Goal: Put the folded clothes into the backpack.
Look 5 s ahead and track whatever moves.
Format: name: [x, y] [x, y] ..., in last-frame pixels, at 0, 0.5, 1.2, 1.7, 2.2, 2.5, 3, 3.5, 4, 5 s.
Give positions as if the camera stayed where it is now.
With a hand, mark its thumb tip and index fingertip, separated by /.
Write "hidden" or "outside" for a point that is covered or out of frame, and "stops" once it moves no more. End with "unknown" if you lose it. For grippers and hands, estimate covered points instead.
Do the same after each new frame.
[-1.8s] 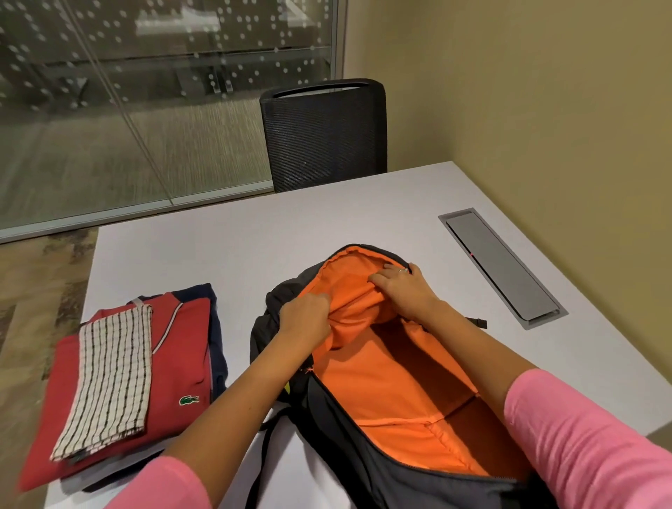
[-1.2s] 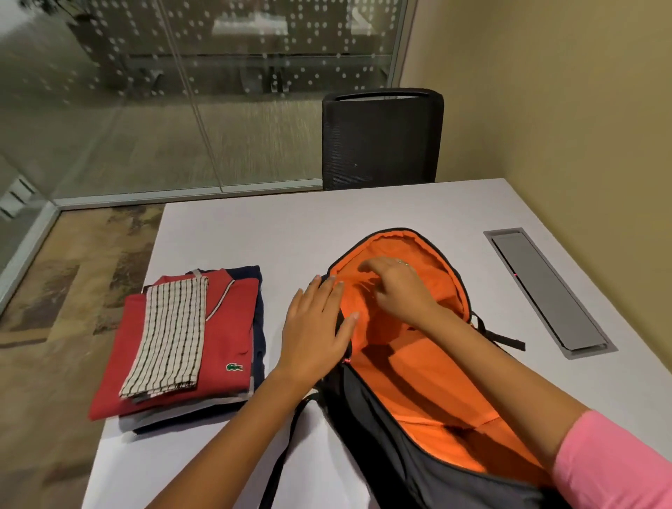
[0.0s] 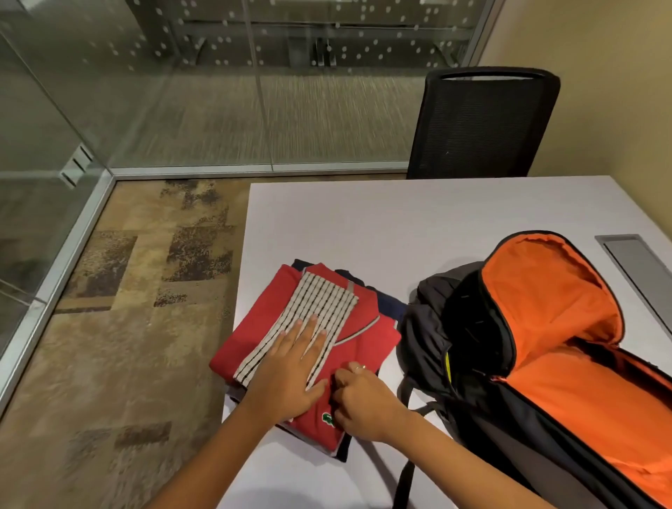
dark gray backpack with orange lining: [546, 378] [546, 378] [546, 378] [546, 378] [546, 378] [546, 378] [546, 378] [546, 378] [544, 430] [569, 450]
stack of folded clothes: [310, 352] [309, 350] [306, 349] [306, 352] [311, 362] [314, 371] [339, 318] outside outside outside
left hand: [324, 382]/[320, 335] [323, 384]/[316, 336] [320, 387]/[313, 341] [319, 388]/[315, 342] [310, 406]/[320, 358] [302, 406]/[318, 361] [281, 347]/[277, 308] [430, 324]/[401, 288] [527, 270]/[471, 252] outside
right hand: [336, 408]/[341, 409] [330, 297]/[356, 262] [322, 265]/[323, 297] [320, 309]/[334, 289] [342, 334]/[332, 324] [347, 346]/[340, 333] [387, 299]/[378, 281] outside outside outside

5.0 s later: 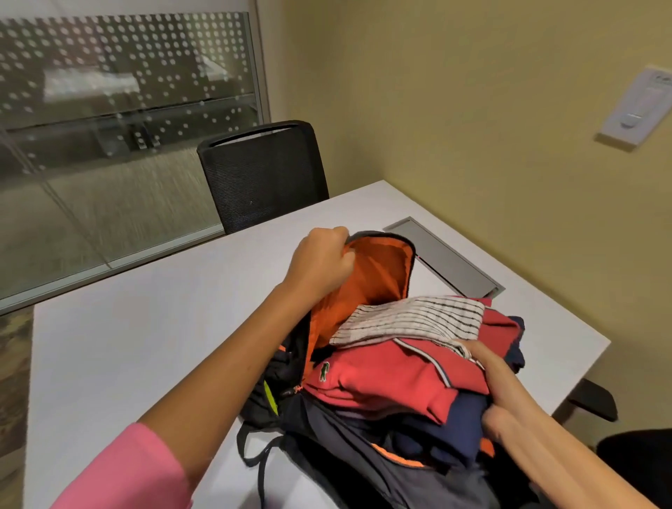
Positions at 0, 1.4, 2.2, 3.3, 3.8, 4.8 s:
dark gray backpack with orange lining: [357, 425] [340, 357] [346, 338] [335, 335] [339, 338] [322, 337]
stack of folded clothes: [420, 365] [366, 320] hidden hidden hidden hidden
left hand: [351, 245]/[343, 253] [366, 244]/[350, 254] [264, 380]/[268, 391] [268, 309]/[272, 330] [299, 263]/[300, 280] [242, 319]/[240, 322]
right hand: [446, 335]/[433, 332] [417, 330]/[417, 329] [353, 272]/[341, 271] [351, 274]/[339, 270] [301, 290]/[298, 281] [370, 245]/[370, 255]

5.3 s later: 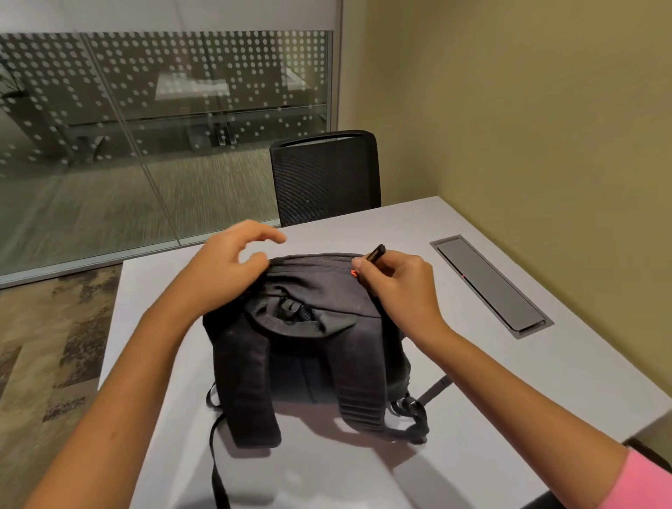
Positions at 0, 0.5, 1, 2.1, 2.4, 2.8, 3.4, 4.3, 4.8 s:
dark gray backpack with orange lining: [310, 341] [310, 346] [308, 340] [277, 353] [268, 358] [265, 363] [275, 336] [271, 343] [257, 362]
left hand: [266, 256]/[286, 243] [334, 271]/[323, 274] [304, 268]/[298, 273] [258, 278]/[257, 282] [256, 284]/[255, 288] [251, 288]/[254, 290] [253, 260]/[256, 265] [265, 267]/[258, 272] [292, 268]/[274, 291]
right hand: [357, 259]/[357, 272] [361, 258]/[362, 267] [385, 282]/[384, 291] [338, 337]/[337, 334] [323, 351]/[311, 351] [332, 347]/[328, 348] [367, 301]/[367, 302] [378, 330]/[383, 322] [323, 326]/[332, 308]

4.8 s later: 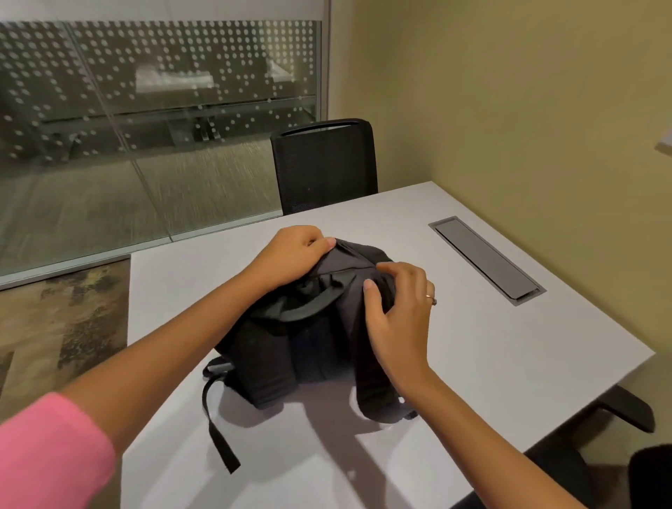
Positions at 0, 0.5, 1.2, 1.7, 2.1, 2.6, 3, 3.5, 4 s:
dark gray backpack with orange lining: [310, 320] [343, 342] [352, 330] [373, 326] [432, 308] [580, 254] [618, 265] [615, 277] [609, 278]
left hand: [333, 236]/[318, 258] [368, 242]/[373, 240] [350, 232]/[349, 217] [373, 253]/[366, 257] [422, 223]/[419, 233] [547, 174]/[546, 186] [589, 196]/[587, 205] [573, 243]/[576, 236] [576, 276]/[583, 263]
right hand: [370, 283]/[375, 269] [421, 313]/[423, 297] [376, 359]/[449, 334] [459, 330]/[455, 329] [535, 302]/[530, 304] outside outside outside outside

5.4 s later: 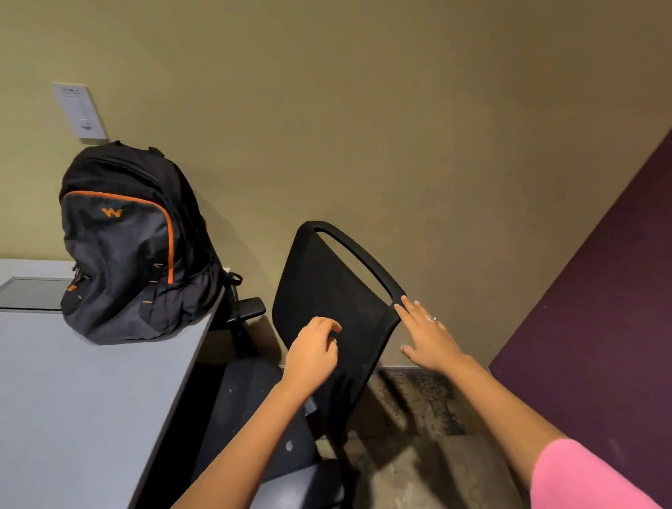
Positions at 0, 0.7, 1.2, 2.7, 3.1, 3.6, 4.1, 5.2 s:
black mesh office chair: [331, 325] [329, 319] [322, 318] [344, 360] [340, 365] [324, 375] [292, 395] [252, 409]
left hand: [333, 335]/[340, 323] [395, 299]/[367, 292] [391, 270]/[352, 264] [391, 313]/[372, 343] [384, 324]/[365, 349] [359, 341]/[342, 361] [303, 368]/[307, 390] [248, 391]/[240, 407]
right hand: [402, 345]/[398, 302] [427, 319]/[405, 292] [389, 265]/[369, 247] [372, 268]/[359, 275] [368, 272]/[355, 280] [348, 278]/[335, 286] [308, 294]/[294, 304] [268, 299]/[256, 311]

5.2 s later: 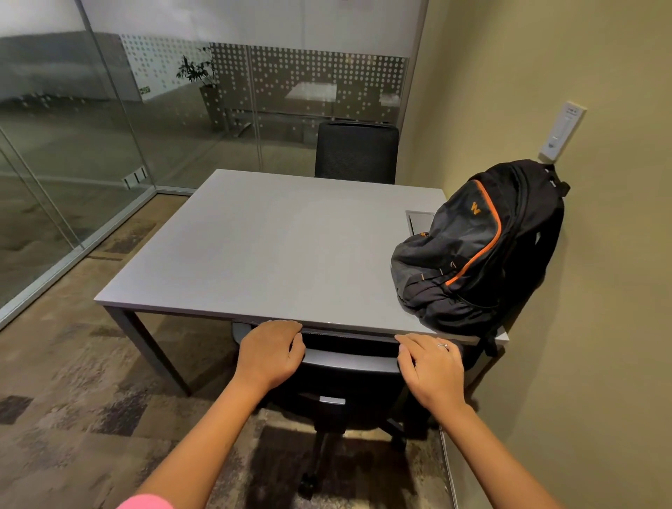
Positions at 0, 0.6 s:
left hand: [296, 333]/[296, 339] [319, 336]/[312, 327]
right hand: [406, 345]/[398, 341] [415, 342]/[409, 331]

